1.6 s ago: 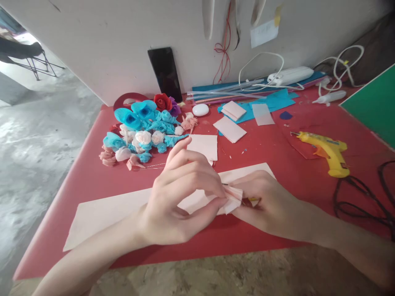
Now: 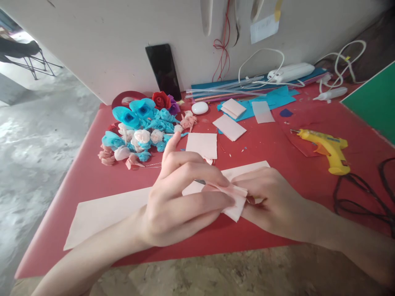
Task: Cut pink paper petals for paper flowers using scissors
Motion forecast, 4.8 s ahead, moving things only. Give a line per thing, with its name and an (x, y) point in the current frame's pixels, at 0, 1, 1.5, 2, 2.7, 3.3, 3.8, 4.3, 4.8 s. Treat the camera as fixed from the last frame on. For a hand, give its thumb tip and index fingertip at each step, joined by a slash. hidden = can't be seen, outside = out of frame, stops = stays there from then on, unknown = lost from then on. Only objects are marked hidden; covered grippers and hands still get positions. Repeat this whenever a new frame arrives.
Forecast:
red and yellow handled scissors: (253, 200) (260, 195) (260, 195) (254, 197) (246, 197) (248, 193) stops
small pink paper petal stack: (233, 200) (241, 191) (239, 191) (236, 194) (230, 199) (232, 164) (246, 150) (240, 156) (238, 164)
left hand: (216, 190)/(228, 207) (224, 193)/(224, 217) (218, 203)/(228, 209) (214, 186)/(228, 199) (225, 193)/(229, 199) (218, 170)/(214, 173) (217, 178)/(223, 174) (222, 179)/(227, 180) (230, 181)/(234, 183)
right hand: (228, 199)/(249, 212) (239, 191)/(244, 206) (238, 190)/(227, 200) (239, 188)/(228, 196) (226, 195)/(235, 207) (239, 159)/(236, 164) (245, 145)/(245, 152) (238, 151)/(241, 158) (238, 162)/(241, 169)

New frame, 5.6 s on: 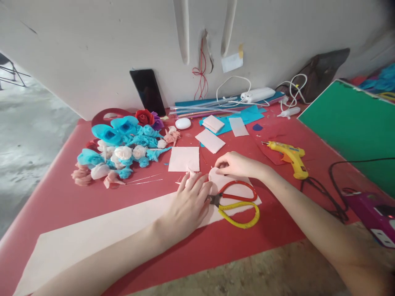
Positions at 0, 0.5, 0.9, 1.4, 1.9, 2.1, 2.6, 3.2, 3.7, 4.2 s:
folded pink paper rectangle: (210, 141) (210, 141) (210, 141) (210, 141) (210, 141) (210, 141) (204, 142) (200, 154) (210, 173) (204, 164)
left hand: (206, 199)/(213, 187) (206, 193)/(215, 190) (208, 190)/(213, 193) (207, 187)/(213, 188) (219, 208)/(223, 188) (220, 211)/(222, 189) (212, 198)/(223, 191) (202, 160)/(203, 175) (189, 166)/(198, 174) (191, 161)/(197, 162)
right hand: (217, 171)/(220, 176) (218, 168)/(219, 171) (217, 173)/(217, 177) (219, 177)/(222, 181) (218, 159)/(217, 161) (220, 146)/(220, 144) (209, 137)/(209, 134) (214, 150)/(215, 150) (223, 166)/(206, 152) (214, 168)/(216, 168)

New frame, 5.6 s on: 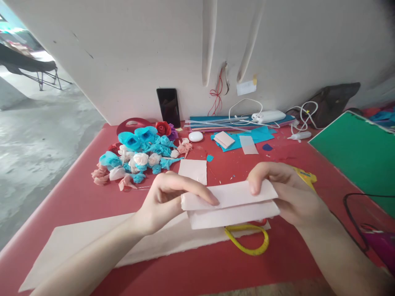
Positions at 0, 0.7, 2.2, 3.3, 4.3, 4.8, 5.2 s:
folded pink paper rectangle: (230, 205) (219, 187) (225, 204) (223, 195) (224, 221) (225, 219) (226, 209)
left hand: (198, 200)/(215, 208) (216, 182)/(218, 180) (207, 195)/(223, 193) (212, 191)/(228, 182) (215, 225)/(227, 225) (213, 228)/(221, 235) (216, 215)/(216, 220)
right hand: (255, 187)/(259, 197) (226, 205)/(217, 182) (244, 189)/(234, 187) (237, 188)/(227, 173) (250, 203)/(241, 222) (248, 207)/(248, 225) (249, 191)/(245, 213)

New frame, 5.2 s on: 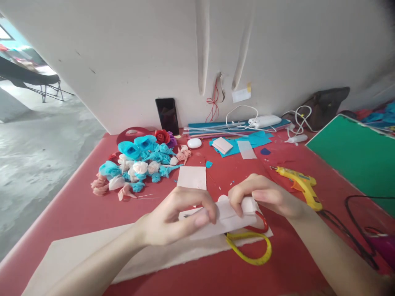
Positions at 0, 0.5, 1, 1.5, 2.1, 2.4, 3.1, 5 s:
red and yellow handled scissors: (238, 235) (238, 235) (238, 235) (238, 235) (238, 235) (238, 235) (229, 229) hidden
folded pink paper rectangle: (223, 217) (231, 234) (226, 211) (228, 201) (199, 193) (197, 194) (180, 169) (163, 161)
left hand: (213, 224)/(215, 229) (220, 222)/(226, 243) (203, 206)/(208, 224) (190, 192)/(179, 213) (207, 185)/(216, 195) (213, 193)/(217, 204) (185, 163)/(187, 177) (168, 152)/(170, 175)
right hand: (246, 197)/(244, 221) (227, 222)/(233, 249) (245, 171)/(243, 190) (244, 191)/(243, 199) (208, 198)/(215, 206) (208, 200)/(215, 208) (258, 240)/(229, 216) unknown

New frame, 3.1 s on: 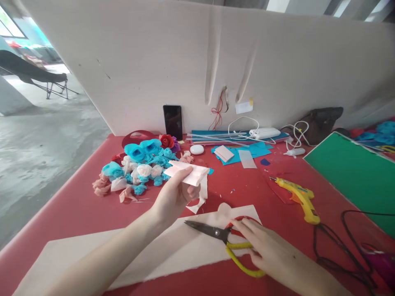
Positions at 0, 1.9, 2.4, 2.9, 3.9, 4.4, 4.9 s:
red and yellow handled scissors: (230, 238) hidden hidden (246, 217) (245, 221) (244, 223) (241, 225)
folded pink paper rectangle: (188, 173) (173, 165) (182, 176) (185, 177) (184, 181) (191, 190) (190, 187)
left hand: (192, 168)/(194, 182) (178, 157)/(179, 179) (191, 172)/(192, 179) (192, 176)/(196, 179) (189, 183)/(197, 181) (199, 197)/(205, 198) (196, 193)/(204, 192)

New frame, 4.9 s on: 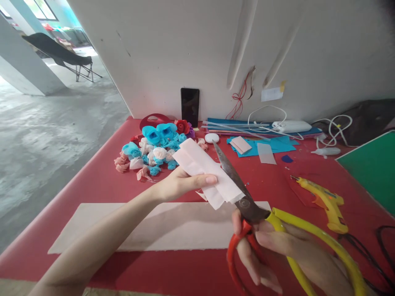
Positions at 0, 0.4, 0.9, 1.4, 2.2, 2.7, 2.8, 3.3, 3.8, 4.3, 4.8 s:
red and yellow handled scissors: (262, 220) (260, 221) (261, 219) (258, 219) (263, 221) (262, 221) (260, 221) (260, 220) (267, 226) (270, 229) (270, 229)
folded pink paper rectangle: (207, 173) (214, 181) (219, 177) (214, 177) (219, 182) (223, 188) (223, 189) (222, 196) (218, 178) (223, 183) (232, 188)
left hand: (214, 180)/(220, 181) (225, 191)/(226, 195) (221, 183)/(226, 181) (215, 163)/(214, 166) (215, 169)/(218, 172) (218, 177)/(219, 181) (218, 178)/(220, 181) (223, 183)/(225, 187) (219, 166)/(219, 169) (227, 172)/(222, 179) (234, 187)/(232, 190)
right hand: (250, 229)/(238, 239) (242, 214)/(234, 236) (243, 215)/(238, 235) (236, 213)/(231, 232) (244, 224)/(236, 246) (249, 213)/(236, 246) (246, 216)/(252, 272) (243, 212)/(249, 261) unknown

